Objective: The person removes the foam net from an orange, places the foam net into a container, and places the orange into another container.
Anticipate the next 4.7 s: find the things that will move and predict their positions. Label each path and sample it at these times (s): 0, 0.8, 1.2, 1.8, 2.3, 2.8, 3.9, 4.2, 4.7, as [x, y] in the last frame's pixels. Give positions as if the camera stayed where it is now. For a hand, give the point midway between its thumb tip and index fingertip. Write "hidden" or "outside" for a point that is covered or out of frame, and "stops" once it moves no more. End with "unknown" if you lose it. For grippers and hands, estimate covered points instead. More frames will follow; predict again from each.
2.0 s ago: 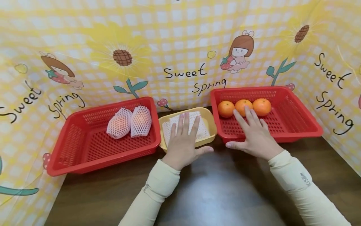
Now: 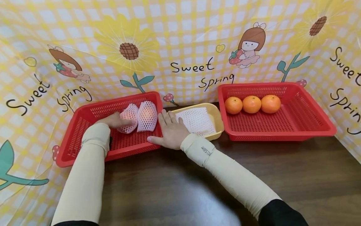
orange: [127, 120] [120, 105] [128, 113] [195, 165] [201, 168] [199, 174] [203, 170] [206, 172] [222, 167]
white foam net: [129, 118] [124, 105] [134, 111] [199, 164] [200, 166] [191, 171] [195, 171] [199, 171] [180, 123]
left hand: [123, 118] [114, 107] [124, 112] [187, 159] [194, 168] [187, 164] [187, 172] [190, 169] [177, 124]

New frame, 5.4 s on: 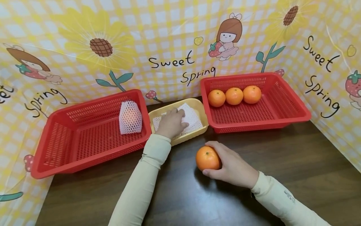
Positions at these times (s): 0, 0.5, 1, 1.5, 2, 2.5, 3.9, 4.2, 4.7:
orange: [208, 159] [220, 139] [233, 99] [221, 110] stops
white foam net: [187, 117] [185, 119] [177, 119] stops
left hand: [181, 122] [184, 121] [207, 110] [211, 112] [211, 112] unknown
right hand: [198, 157] [211, 137] [223, 96] [212, 106] [211, 105] [212, 107] [208, 127] [198, 132] [154, 130]

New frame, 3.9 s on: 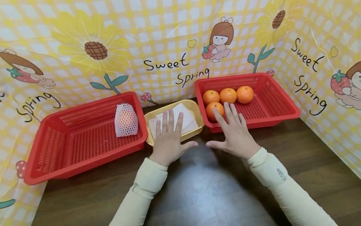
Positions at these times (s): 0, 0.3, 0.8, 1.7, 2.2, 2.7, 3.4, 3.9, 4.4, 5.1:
orange: [126, 119] [126, 119] [126, 119] [127, 115] [125, 112] [117, 101] [141, 148] [182, 170] [192, 172] [205, 161]
white foam net: [126, 121] [126, 121] [126, 121] [128, 114] [127, 112] [121, 100] [146, 145] [185, 169] [188, 171] [169, 94]
left hand: [184, 128] [164, 133] [128, 136] [120, 113] [121, 111] [114, 102] [141, 147] [180, 168] [179, 165] [168, 108]
right hand: [204, 127] [194, 132] [150, 131] [127, 133] [128, 131] [127, 131] [154, 139] [187, 172] [191, 174] [195, 159]

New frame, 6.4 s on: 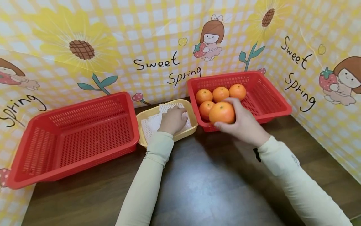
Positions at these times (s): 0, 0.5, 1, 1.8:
orange: [222, 114] [228, 98] [225, 106] hidden
left hand: [182, 113] [199, 107] [200, 108] unknown
right hand: [212, 113] [219, 97] [218, 104] unknown

